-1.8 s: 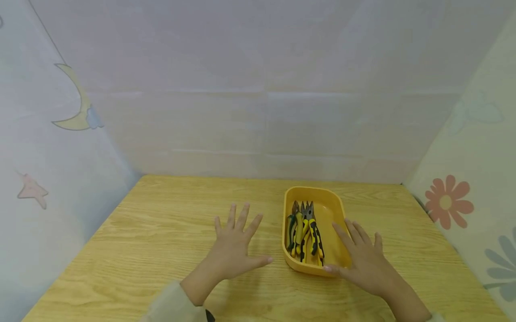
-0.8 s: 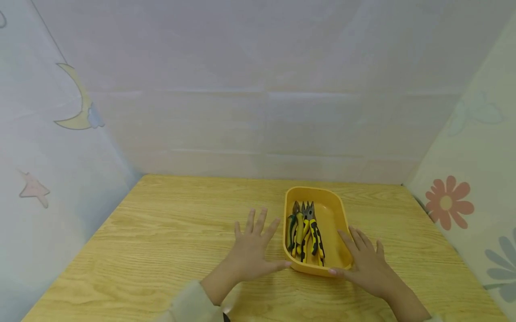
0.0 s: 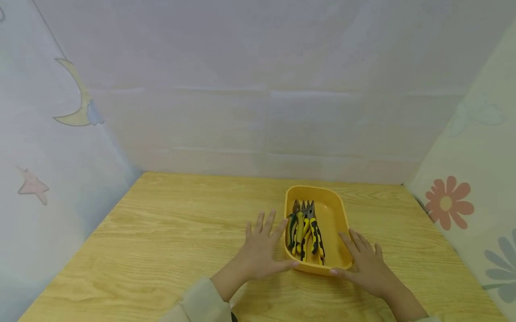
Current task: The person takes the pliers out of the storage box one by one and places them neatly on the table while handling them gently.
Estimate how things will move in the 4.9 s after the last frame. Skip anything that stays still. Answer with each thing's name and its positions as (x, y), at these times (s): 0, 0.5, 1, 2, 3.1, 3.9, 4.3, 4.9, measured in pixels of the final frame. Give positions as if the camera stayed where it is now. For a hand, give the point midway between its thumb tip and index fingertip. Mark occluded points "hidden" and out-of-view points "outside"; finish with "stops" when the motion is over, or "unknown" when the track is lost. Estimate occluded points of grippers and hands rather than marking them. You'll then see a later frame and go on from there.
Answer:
left hand: (299, 240) (302, 236) (304, 236) (314, 233) stops

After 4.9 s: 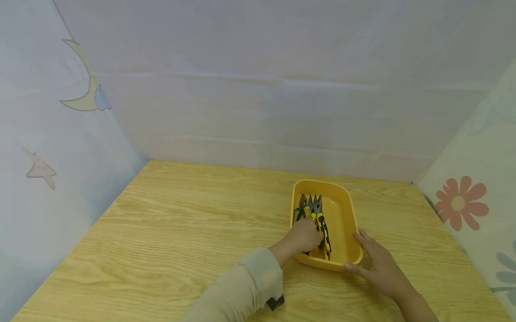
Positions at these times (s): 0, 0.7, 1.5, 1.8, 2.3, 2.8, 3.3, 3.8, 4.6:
left hand: (321, 225) (317, 227) (315, 226) (316, 227) (316, 234) (317, 228) (319, 223) (320, 219) (316, 208)

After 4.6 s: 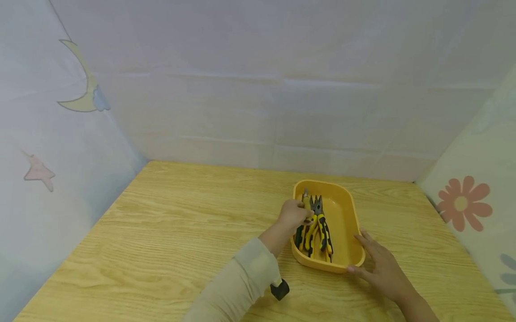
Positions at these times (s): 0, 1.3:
green and yellow handled pliers: (306, 206) (301, 196)
left hand: (317, 210) (303, 198)

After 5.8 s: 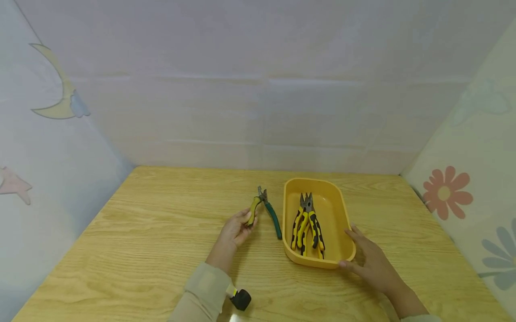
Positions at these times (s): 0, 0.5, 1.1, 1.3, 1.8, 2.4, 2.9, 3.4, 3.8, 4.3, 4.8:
left hand: (257, 212) (259, 212) (261, 209) (260, 210) (260, 209) (261, 210) (262, 213) (261, 215) (261, 216) (261, 215) (270, 211)

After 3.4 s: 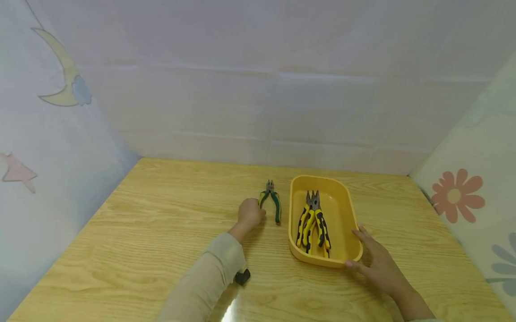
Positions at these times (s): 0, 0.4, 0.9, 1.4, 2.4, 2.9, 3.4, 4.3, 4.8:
left hand: (266, 212) (266, 213) (266, 212) (276, 208) (304, 212) (313, 217) (319, 224) (322, 226) (318, 231)

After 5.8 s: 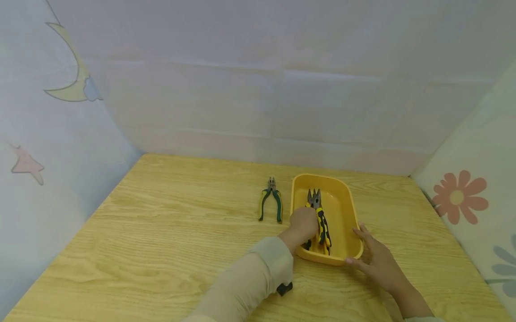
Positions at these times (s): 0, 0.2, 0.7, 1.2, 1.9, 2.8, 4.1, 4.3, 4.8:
yellow and black needle-nose pliers: (318, 212) (318, 211) (321, 213) (321, 213) (323, 207) (310, 198) (281, 196) (276, 197) (267, 198)
left hand: (317, 225) (318, 225) (319, 229) (319, 228) (319, 213) (309, 211) (281, 208) (274, 211) (265, 211)

